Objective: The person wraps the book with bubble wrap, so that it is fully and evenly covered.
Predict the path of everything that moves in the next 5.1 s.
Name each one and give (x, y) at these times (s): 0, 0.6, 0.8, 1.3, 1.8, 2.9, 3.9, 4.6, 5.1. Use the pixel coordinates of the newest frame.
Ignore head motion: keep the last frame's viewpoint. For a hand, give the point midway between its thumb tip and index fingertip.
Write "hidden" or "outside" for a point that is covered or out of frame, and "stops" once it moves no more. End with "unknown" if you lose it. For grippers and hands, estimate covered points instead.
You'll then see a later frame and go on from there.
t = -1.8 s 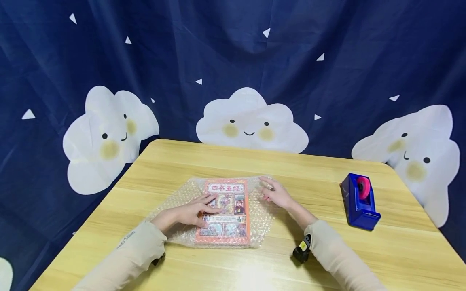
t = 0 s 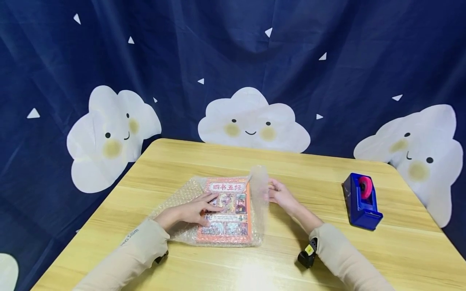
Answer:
bubble wrap sheet: (216, 210) (213, 210) stops
right hand: (265, 187) (247, 189) (243, 191) (234, 197) (232, 195) stops

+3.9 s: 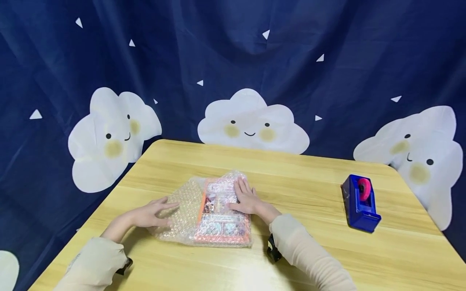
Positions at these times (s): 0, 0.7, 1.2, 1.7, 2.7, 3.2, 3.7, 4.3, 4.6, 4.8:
bubble wrap sheet: (206, 211) (204, 211) (207, 212) (212, 213) (223, 212) stops
left hand: (173, 215) (166, 202) (170, 194) (194, 197) (218, 212) (221, 212) (223, 214) (222, 213) (226, 207) (228, 207)

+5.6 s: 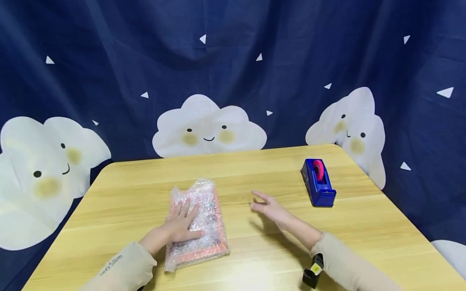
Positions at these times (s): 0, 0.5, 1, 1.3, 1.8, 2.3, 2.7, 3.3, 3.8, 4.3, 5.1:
right hand: (250, 200) (296, 191) (339, 181) (332, 184) (329, 183) (328, 181) (327, 182) (332, 183) (333, 183) (335, 184) (332, 191)

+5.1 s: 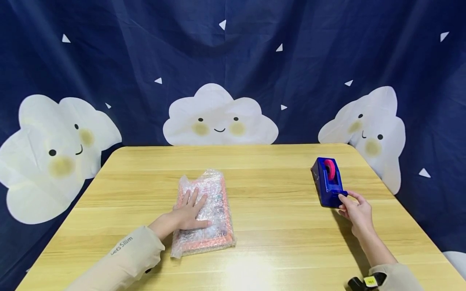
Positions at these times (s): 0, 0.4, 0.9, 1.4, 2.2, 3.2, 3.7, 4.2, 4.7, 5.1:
strip of clear tape: (341, 196) (341, 196) (342, 196) (341, 196) (342, 193) (275, 189) (255, 194) (243, 197) (226, 201) (216, 207)
right hand: (343, 193) (342, 193) (343, 194) (344, 194) (343, 192) (273, 192) (255, 196) (243, 199) (228, 204) (217, 210)

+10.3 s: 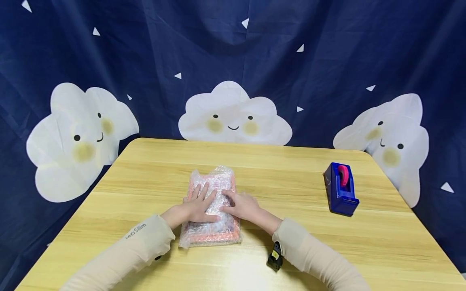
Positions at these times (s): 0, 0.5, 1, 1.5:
right hand: (219, 201) (222, 201) (229, 202) unknown

